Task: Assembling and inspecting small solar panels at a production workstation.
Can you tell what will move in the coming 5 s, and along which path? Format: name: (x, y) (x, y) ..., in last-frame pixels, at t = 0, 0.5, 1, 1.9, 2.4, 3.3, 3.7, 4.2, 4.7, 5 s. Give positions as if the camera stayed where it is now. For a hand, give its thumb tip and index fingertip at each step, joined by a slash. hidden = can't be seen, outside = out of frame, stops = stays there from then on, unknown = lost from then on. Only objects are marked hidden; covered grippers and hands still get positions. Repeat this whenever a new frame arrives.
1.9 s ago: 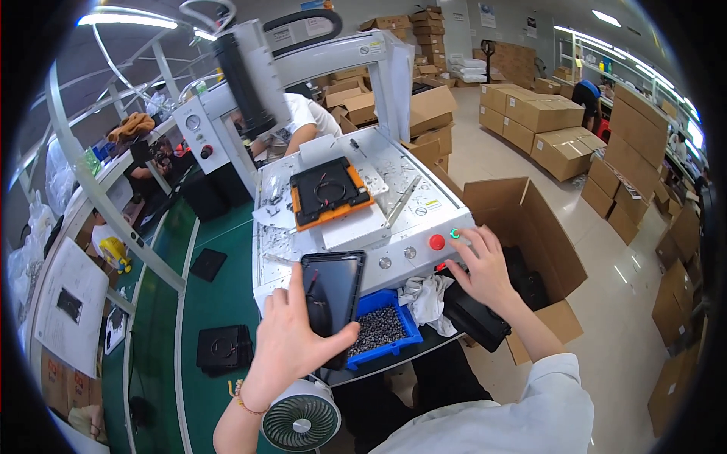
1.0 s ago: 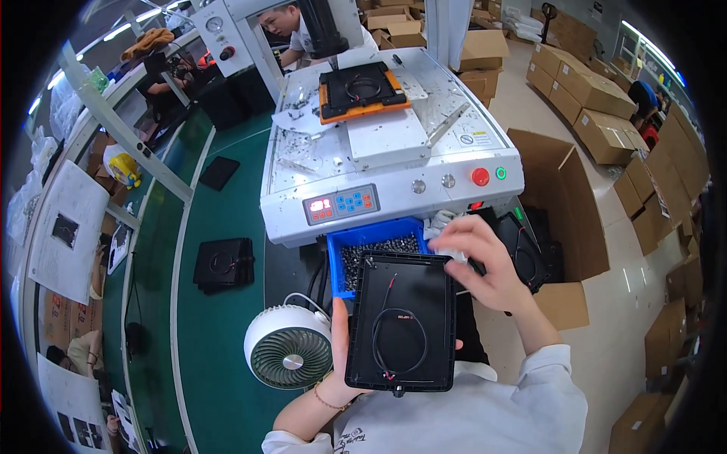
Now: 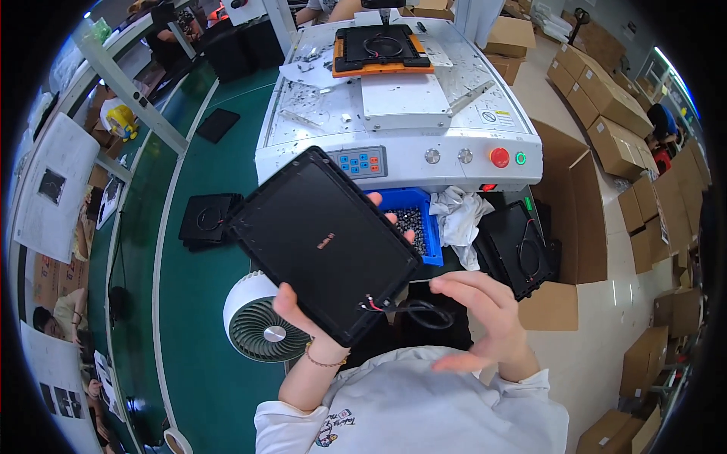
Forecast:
black solar panel with cable: (324, 244) (343, 251) (352, 253) (343, 256) (209, 412) hidden hidden hidden hidden hidden
black solar panel with cable: (517, 249) (517, 249) (517, 249) (517, 249) (517, 249) (517, 249) (511, 249) (436, 246) (308, 242) (294, 249)
left hand: (272, 284)/(338, 189) (298, 293)/(360, 197) (324, 307)/(372, 204) (305, 302)/(353, 201) (190, 445)/(187, 413) (157, 439)/(149, 427) (359, 303)/(353, 266) (450, 287)/(405, 227) (324, 271)/(284, 217) (309, 270)/(276, 221)
right hand: (428, 344)/(436, 291) (413, 316)/(416, 315) (413, 314)/(420, 317) (410, 306)/(400, 288) (467, 301)/(435, 296) (491, 271)/(525, 213) (494, 268)/(531, 216) (433, 318)/(475, 218) (398, 239)/(390, 230) (395, 239)/(391, 232)

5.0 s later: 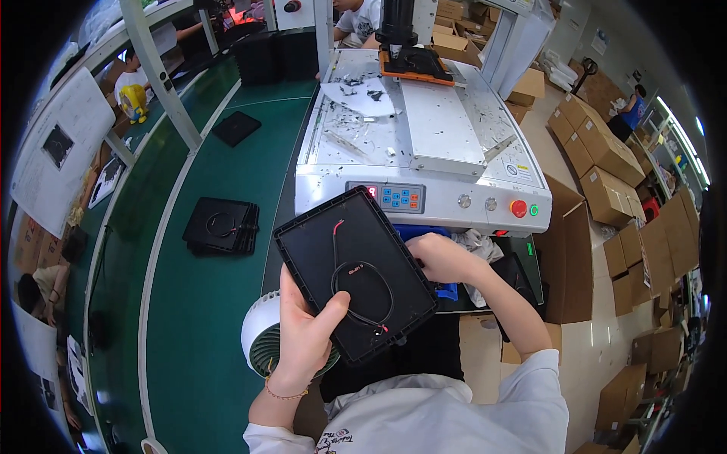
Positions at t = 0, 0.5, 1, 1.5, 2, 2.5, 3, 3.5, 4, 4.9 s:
black solar panel with cable: (416, 64) (416, 64) (416, 64) (416, 64) (416, 64) (416, 64) (416, 64) (430, 105) (423, 84) (322, 140)
black solar panel with cable: (354, 275) (350, 274) (354, 279) (354, 279) (361, 276) (405, 265) (491, 257) (555, 260) (550, 194) (418, 103)
small metal nut: hidden (458, 269) (409, 326) (404, 341) (414, 332) hidden hidden hidden hidden hidden
left hand: (346, 295)/(313, 242) (340, 296)/(305, 244) (351, 298)/(318, 247) (356, 297)/(322, 247) (367, 292)/(329, 247) (356, 294)/(361, 267) (363, 155)/(355, 150) (434, 109)/(388, 86) (478, 75)/(408, 75) (362, 140)/(287, 105)
right hand: (410, 272)/(407, 265) (463, 268)/(455, 257) (423, 330)/(415, 323) (423, 338)/(406, 330) (409, 300)/(406, 238) (405, 326)/(424, 227) (467, 315)/(492, 226) (524, 306)/(556, 229) (523, 232)/(558, 176) (415, 114)/(459, 97)

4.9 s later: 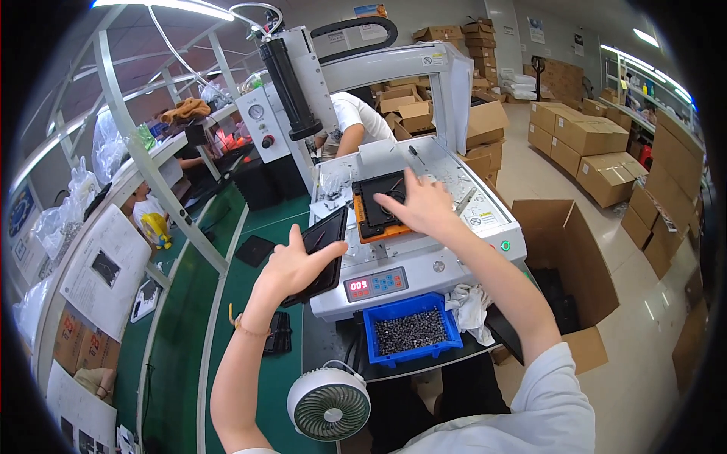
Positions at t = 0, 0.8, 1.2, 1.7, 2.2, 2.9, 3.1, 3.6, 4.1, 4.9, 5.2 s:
black solar panel with cable: (317, 255) (393, 296) (447, 330) (446, 370) (452, 376) (327, 348) (323, 342) (346, 341) stops
black solar panel with cable: (383, 201) (396, 189) stops
white cloth rag: (470, 310) (470, 310) (470, 310) (470, 310) (470, 310) (470, 310) (470, 310) (470, 310) (467, 307) (478, 301) (494, 299)
left hand: (344, 248)/(289, 231) (413, 323)/(355, 264) (458, 364)/(413, 289) (392, 351)/(475, 347) (410, 354)/(476, 360) (277, 376)/(301, 311) (275, 377)/(296, 302) (313, 366)/(332, 301) (302, 378)/(320, 308) (307, 371)/(325, 307) (310, 376)/(325, 309)
right hand: (385, 210)/(417, 178) (495, 278)/(508, 248) (481, 301)/(462, 285) (486, 315)/(467, 297) (463, 364)/(463, 359) (500, 398)/(493, 384) (467, 400)/(465, 391) (449, 401)/(447, 391) (476, 324)/(460, 299) (486, 299)/(484, 285) (508, 304)/(502, 294)

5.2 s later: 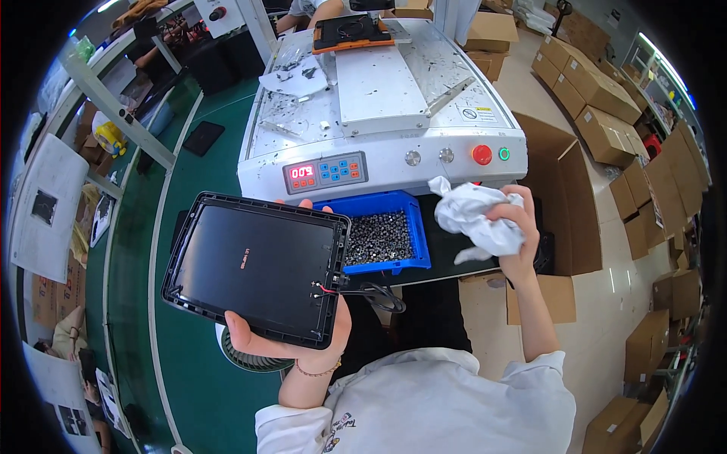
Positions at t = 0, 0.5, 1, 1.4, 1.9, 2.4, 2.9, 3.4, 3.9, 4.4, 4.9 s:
black solar panel with cable: (257, 269) (265, 309) (275, 298) (284, 292) (273, 284) (278, 287) (260, 279) (315, 254) (319, 246) (334, 253) (337, 257)
white cloth rag: (477, 219) (453, 272) (405, 284) (407, 293) (413, 299) (405, 283) (458, 228) stops
left hand: (215, 315)/(241, 213) (243, 368)/(242, 243) (229, 378)/(257, 230) (237, 348)/(273, 225) (230, 321)/(258, 224) (226, 329)/(259, 226) (217, 318)/(245, 224) (268, 297)/(319, 204) (264, 281)/(334, 200) (297, 290)/(351, 213) (306, 298)/(358, 217)
right hand: (494, 229)/(488, 215) (430, 297)/(444, 276) (388, 302)/(398, 287) (395, 309)/(397, 291) (384, 330)/(414, 304) (385, 309)/(397, 290) (457, 248)/(470, 212) (399, 312)/(396, 290) (397, 322)/(397, 320) (398, 315)/(401, 318) (400, 308)/(404, 316)

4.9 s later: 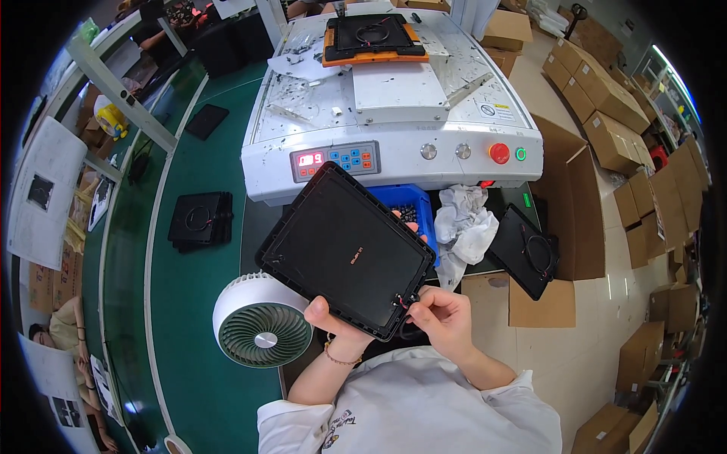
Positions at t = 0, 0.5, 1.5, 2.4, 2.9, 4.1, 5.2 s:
black solar panel with cable: (345, 252) (348, 256) (233, 384) hidden hidden (225, 443) (225, 443)
black solar panel with cable: (524, 251) (524, 251) (524, 251) (524, 251) (539, 253) (307, 236) (324, 248)
left hand: (312, 296)/(370, 210) (319, 299)/(376, 216) (208, 416)/(205, 353) (241, 424)/(230, 404) (483, 308)/(488, 281) (326, 257)/(286, 212) (347, 271)/(307, 220)
right hand: (407, 308)/(411, 316) (407, 308)/(408, 308) (486, 292)/(438, 296) (455, 300)/(470, 258) (516, 289)/(562, 238) (392, 237)/(382, 229) (405, 310)/(393, 300)

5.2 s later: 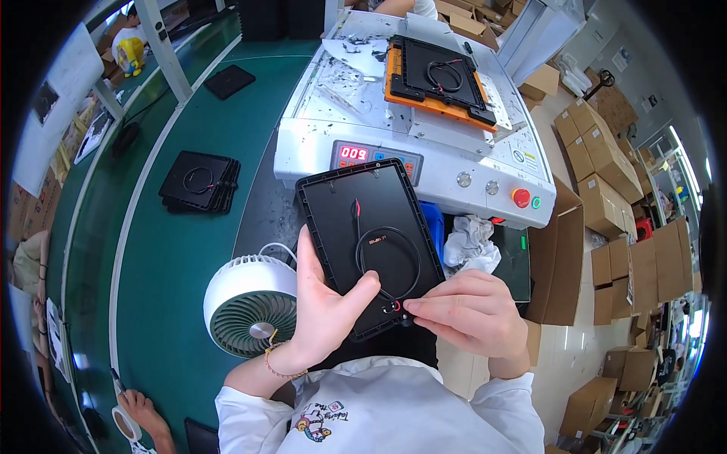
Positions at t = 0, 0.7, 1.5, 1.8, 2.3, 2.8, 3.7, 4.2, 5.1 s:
black solar panel with cable: (440, 78) (440, 78) (438, 77) (382, 26) (329, 72) (422, 170) (474, 331) (477, 318) (409, 244)
black solar panel with cable: (370, 247) (404, 227) (567, 155) (493, 69) (452, 65) (493, 71) stops
left hand: (372, 274)/(338, 213) (382, 256)/(361, 206) (475, 81)/(411, 52) (433, 22)/(350, 5) (379, 79)/(293, 33) (443, 217)/(386, 87) (428, 252)/(487, 284) (443, 275)/(493, 303) (395, 291)/(436, 204)
right hand: (418, 322)/(415, 312) (405, 308)/(428, 197) (530, 186)/(549, 144) (439, 97)/(478, 68) (410, 70)/(450, 51) (503, 231)/(533, 209) (539, 282)/(513, 262) (500, 325)/(499, 312) (436, 333)/(436, 327)

